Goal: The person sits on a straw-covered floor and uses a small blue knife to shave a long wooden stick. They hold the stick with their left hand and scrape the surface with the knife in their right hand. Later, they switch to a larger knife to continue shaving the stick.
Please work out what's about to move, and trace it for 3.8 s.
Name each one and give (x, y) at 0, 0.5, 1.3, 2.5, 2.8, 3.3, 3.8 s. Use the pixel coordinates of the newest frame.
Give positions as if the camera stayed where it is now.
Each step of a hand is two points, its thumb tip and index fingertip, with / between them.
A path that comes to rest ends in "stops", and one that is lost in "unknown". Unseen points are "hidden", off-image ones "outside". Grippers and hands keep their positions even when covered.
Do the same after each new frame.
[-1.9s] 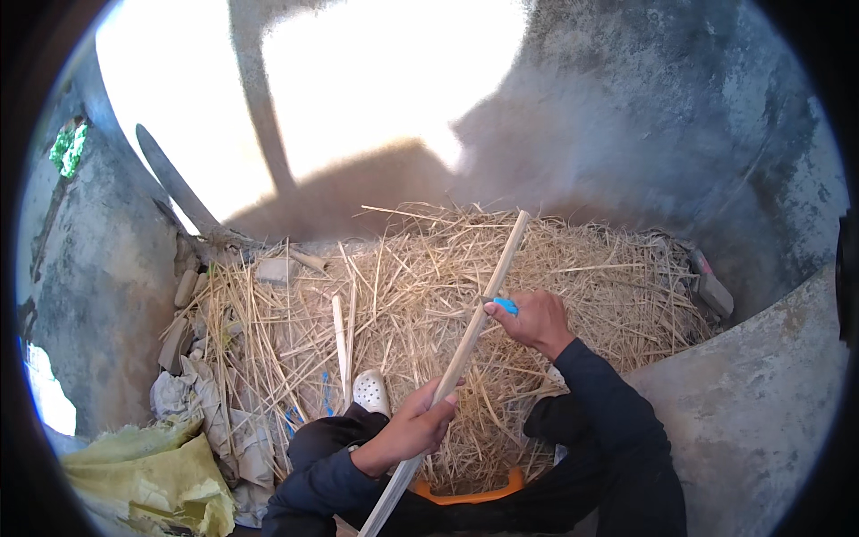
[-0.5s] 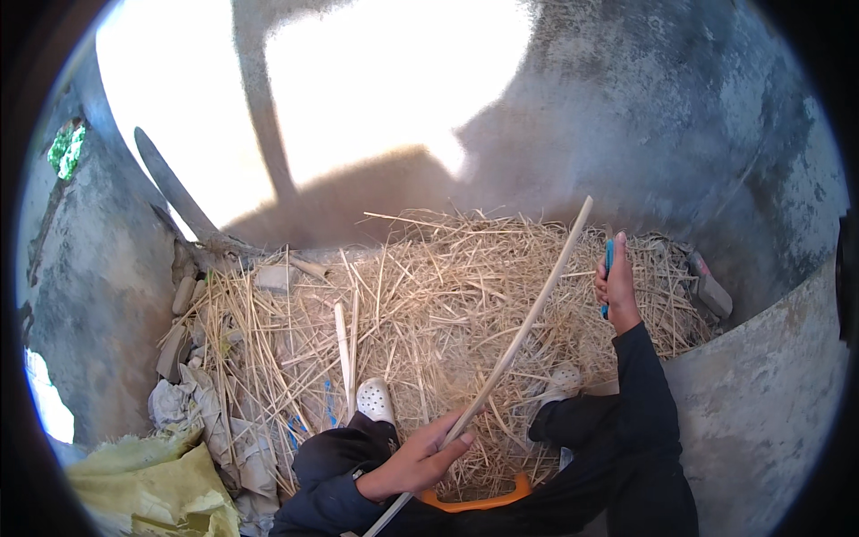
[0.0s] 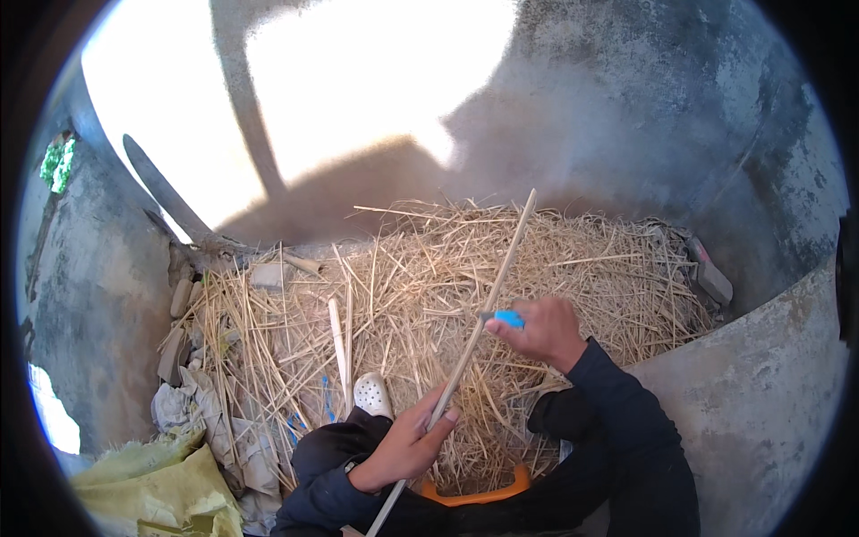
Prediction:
small blue knife: (507, 318) (495, 326) (543, 264) (501, 325) (502, 317) (480, 354) (515, 292)
left hand: (458, 416)/(458, 382) (451, 416)/(450, 383) (453, 435)/(455, 408) (453, 410)/(468, 393) (454, 410)/(463, 394) (453, 412)/(459, 390) (455, 420)/(461, 396)
right hand: (484, 337)/(525, 338) (474, 338)/(515, 333) (523, 267)/(551, 286) (480, 336)/(518, 335) (481, 333)/(516, 334) (461, 369)/(491, 352) (496, 298)/(529, 309)

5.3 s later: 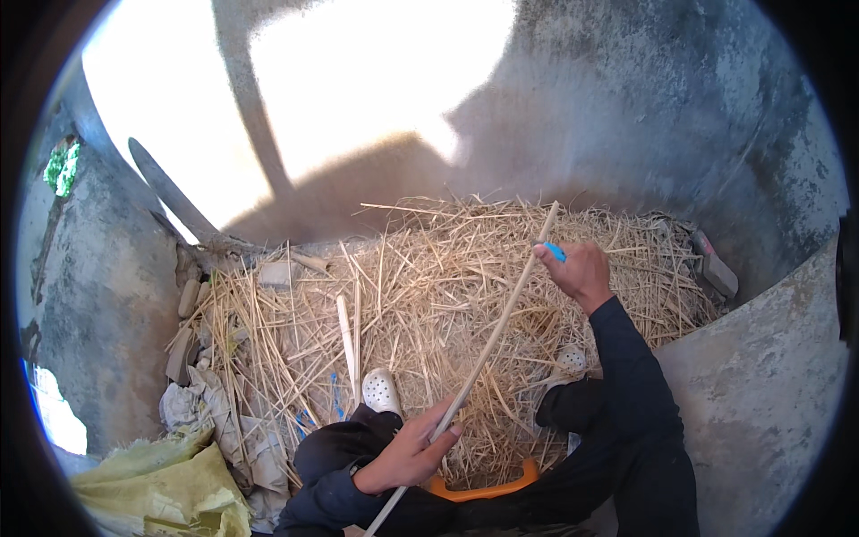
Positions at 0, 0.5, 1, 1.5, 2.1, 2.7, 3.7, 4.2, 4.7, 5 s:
long wooden stick: (476, 369) (461, 346) (462, 350) (467, 354) (481, 347) (519, 366) (462, 353) (467, 356) (479, 360) (499, 365)
small blue knife: (554, 251) (502, 326) (502, 304) (493, 331) (514, 308) (626, 226) (494, 322) (507, 308) (545, 251) (618, 219)
left hand: (461, 432)/(467, 405) (449, 400)/(469, 384) (460, 397)/(476, 383) (462, 410)/(476, 394) (465, 422)/(478, 403) (472, 440)/(484, 416) (458, 413)/(460, 386) (459, 416)/(462, 391) (465, 425)/(470, 400) (468, 434)/(480, 411)
right hand: (535, 250)/(564, 270) (481, 338)/(523, 334) (482, 312)/(519, 318) (475, 334)/(511, 332) (492, 317)/(526, 317) (621, 203)/(628, 241) (479, 329)/(519, 328) (481, 325)/(519, 321) (526, 255)/(556, 268) (603, 203)/(613, 237)

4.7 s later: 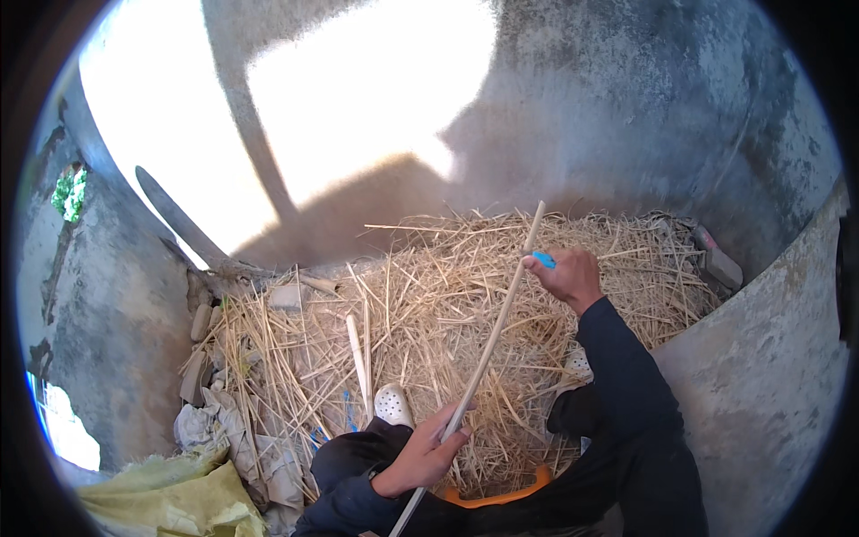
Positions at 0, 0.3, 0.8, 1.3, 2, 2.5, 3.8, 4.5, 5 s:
long wooden stick: (482, 368) (501, 371) (463, 356) (470, 361) (476, 360) (504, 377) (568, 373) (326, 275) (278, 249)
small blue knife: (542, 259) (613, 222) (494, 341) (491, 342) (504, 317) (552, 246) hidden hidden (532, 293)
left hand: (471, 431)/(475, 407) (474, 439)/(485, 417) (460, 414)/(478, 396) (469, 420)/(483, 402) (475, 425)/(483, 399) (495, 461)/(502, 436) (516, 492)/(519, 461) (268, 82)/(311, 84) (237, 257)/(279, 199)
right hand: (523, 265)/(555, 275) (596, 208)/(610, 240) (474, 355)/(512, 345) (473, 354)/(509, 349) (482, 334)/(519, 325) (536, 244)/(564, 262) (608, 203)/(616, 239) (575, 230)/(587, 261) (518, 287)/(520, 314)

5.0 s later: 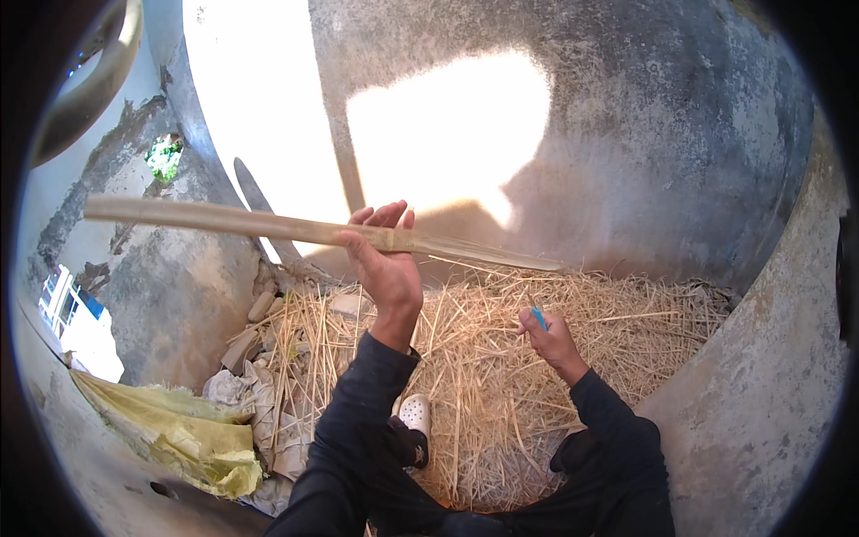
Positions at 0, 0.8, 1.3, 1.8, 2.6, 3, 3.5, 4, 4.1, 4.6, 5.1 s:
long wooden stick: (362, 238) (471, 328) (495, 368) (508, 350) (495, 336) (494, 341) (500, 352) (512, 358) (502, 355) (458, 356) (416, 349)
small blue knife: (538, 317) (573, 306) (565, 310) (540, 323) (514, 356) (524, 342) (544, 321) (559, 318) (552, 314) (632, 404) hidden
left hand: (337, 234)/(369, 209) (329, 407)/(315, 394) (460, 419)/(462, 398) (497, 375)/(512, 380) (474, 379)/(487, 392) (475, 384)/(487, 397) (482, 397)/(493, 411) (494, 398)/(502, 413) (485, 391)/(494, 404) (466, 375)/(457, 375) (438, 362)/(428, 363)
right hand: (525, 308)/(528, 334) (564, 288)/(562, 317) (552, 299)/(553, 323) (527, 322)/(544, 336) (498, 361)/(534, 360) (504, 351)/(541, 345) (527, 332)/(562, 322) (541, 327)/(572, 316) (536, 320)/(566, 327) (623, 407)/(617, 423) (545, 534)/outside

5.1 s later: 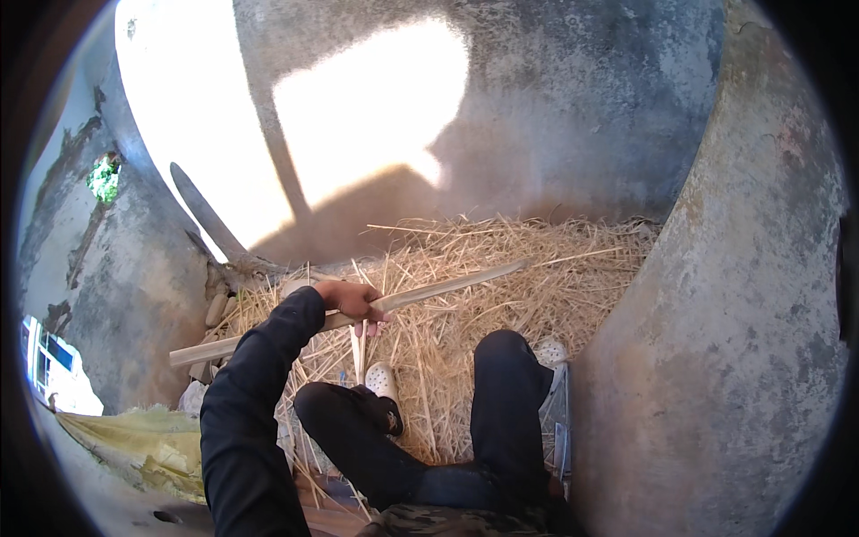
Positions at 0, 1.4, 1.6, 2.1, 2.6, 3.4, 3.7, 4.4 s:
long wooden stick: (366, 310) (286, 258) (283, 252) (312, 234) (329, 227) (331, 229) (333, 226) (293, 253)
large long-bladed knife: (560, 436) (560, 436) (560, 436) (560, 436) (560, 436) (560, 436) (560, 436) (585, 422)
left hand: (389, 319)/(380, 322) (234, 242)/(242, 241) (233, 245)/(247, 233) (229, 188)/(240, 152) (233, 97)/(242, 92) (242, 123)/(241, 159) (244, 122)/(243, 158) (217, 214)/(252, 231)
right hand: (537, 480)/(547, 488) (546, 499)/(558, 500) (548, 498)/(560, 498) (549, 499)/(562, 497) (550, 498)/(563, 494) (551, 501)/(565, 497) (556, 498)/(570, 495) (588, 467)/(598, 469)

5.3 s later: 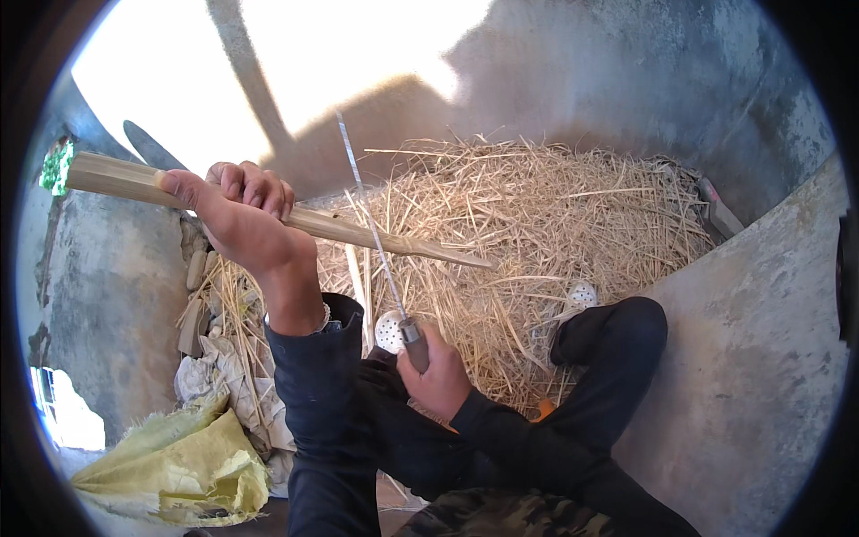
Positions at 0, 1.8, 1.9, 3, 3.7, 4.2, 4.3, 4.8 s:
long wooden stick: (306, 220) (373, 184) (371, 185) (347, 187) (341, 196) (347, 188) (339, 186) (348, 178)
large long-bladed knife: (383, 255) (420, 253) (403, 253) (499, 302) (452, 287) (455, 282) (425, 271) (451, 284)
left hand: (166, 181)/(238, 195) (212, 144)/(308, 141) (207, 144)/(301, 142) (204, 145)/(270, 149) (188, 152)/(253, 154) (193, 143)/(257, 148) (186, 140)/(252, 144) (198, 127)/(264, 140)
right hand: (406, 352)/(416, 331) (443, 356)/(444, 329) (440, 354)/(442, 328) (495, 345)/(500, 336) (457, 332)/(461, 321) (469, 340)/(474, 330) (463, 339)/(468, 328) (464, 338)/(467, 330)

